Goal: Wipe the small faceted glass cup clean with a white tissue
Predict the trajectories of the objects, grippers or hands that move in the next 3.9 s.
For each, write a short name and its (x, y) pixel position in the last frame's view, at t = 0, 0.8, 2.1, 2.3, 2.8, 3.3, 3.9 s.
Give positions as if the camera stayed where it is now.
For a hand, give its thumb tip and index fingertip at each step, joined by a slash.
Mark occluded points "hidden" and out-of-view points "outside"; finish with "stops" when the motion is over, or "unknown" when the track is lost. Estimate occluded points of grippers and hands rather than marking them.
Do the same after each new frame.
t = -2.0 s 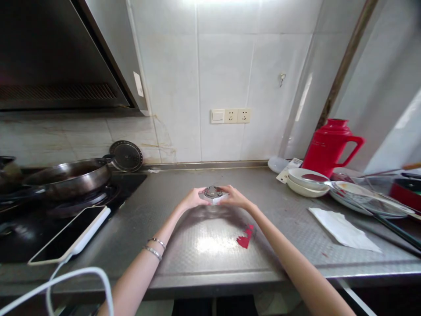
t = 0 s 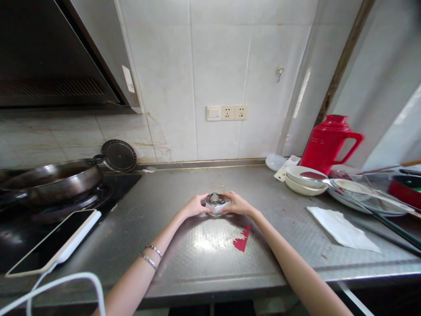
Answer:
small white tissue: (216, 209) (217, 210) (217, 210) (217, 210) (219, 197) (219, 192) (222, 187)
left hand: (213, 214)/(216, 198) (214, 215)/(216, 198) (214, 215)/(215, 198) (215, 216)/(216, 198) (218, 211)/(211, 186) (212, 190)/(218, 193) (210, 190)/(212, 186)
right hand: (220, 212)/(218, 197) (220, 214)/(218, 197) (221, 215)/(219, 197) (224, 215)/(222, 197) (228, 197)/(232, 200) (223, 189)/(223, 191) (224, 188)/(222, 188)

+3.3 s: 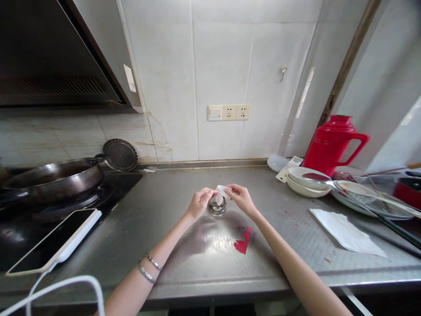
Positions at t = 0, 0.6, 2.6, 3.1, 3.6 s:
small white tissue: (220, 193) (223, 188) (219, 205) (217, 204) (214, 203)
left hand: (213, 190)/(219, 194) (211, 191)/(213, 187) (221, 214)/(216, 197) stops
right hand: (224, 190)/(224, 191) (225, 189)/(223, 189) (223, 212)/(216, 210) (222, 212)/(215, 211) (223, 212)/(220, 213)

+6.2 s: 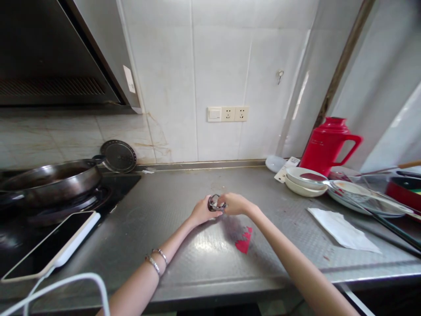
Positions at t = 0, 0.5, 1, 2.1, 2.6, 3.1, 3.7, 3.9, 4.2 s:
small faceted glass cup: (216, 204) (216, 203) (216, 203) (215, 202) (215, 202) (215, 202) (210, 184) stops
small white tissue: (215, 202) (214, 201) (214, 202) (215, 200) (216, 202) (216, 201) (211, 185) stops
right hand: (224, 213)/(220, 212) (222, 215)/(214, 209) (222, 215)/(220, 214) (220, 215)/(213, 209) (219, 213)/(219, 213) (224, 211)/(219, 210) (220, 190)/(215, 192) (220, 191)/(212, 188) (210, 197)/(206, 190)

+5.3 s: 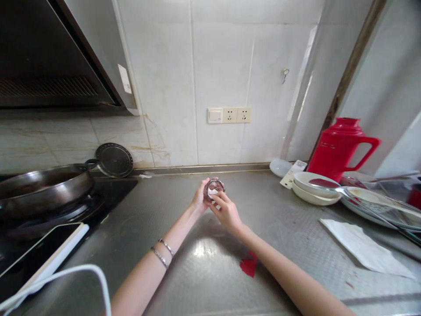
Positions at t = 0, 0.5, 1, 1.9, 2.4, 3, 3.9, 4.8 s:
small faceted glass cup: (214, 190) (209, 197) (212, 191) (214, 199) (213, 194) (213, 199) (214, 193) (215, 200)
small white tissue: (212, 192) (210, 199) (212, 195) (215, 200) (211, 195) (215, 202) (214, 195) (216, 203)
left hand: (209, 179)/(217, 180) (210, 178)/(220, 185) (211, 180)/(216, 183) (213, 185)/(219, 194) (207, 185)/(214, 189) (205, 187)/(215, 195) (207, 187)/(215, 188) (211, 190)/(218, 193)
right hand: (211, 204)/(208, 198) (220, 205)/(212, 204) (218, 206)/(209, 200) (225, 206)/(218, 206) (212, 208)/(208, 202) (225, 208)/(218, 208) (216, 206)/(210, 202) (225, 211)/(218, 212)

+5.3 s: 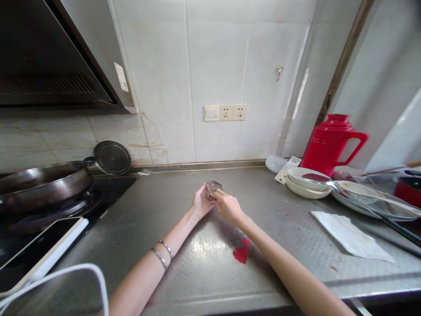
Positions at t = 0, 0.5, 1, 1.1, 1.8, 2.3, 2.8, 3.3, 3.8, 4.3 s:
right hand: (213, 202)/(211, 199) (220, 202)/(213, 202) (208, 202)/(205, 199) (209, 201)/(206, 198) (217, 203)/(213, 203) (207, 209)/(202, 202) (213, 203)/(208, 200) (218, 202)/(210, 201) (217, 203)/(207, 197) (213, 209)/(202, 200)

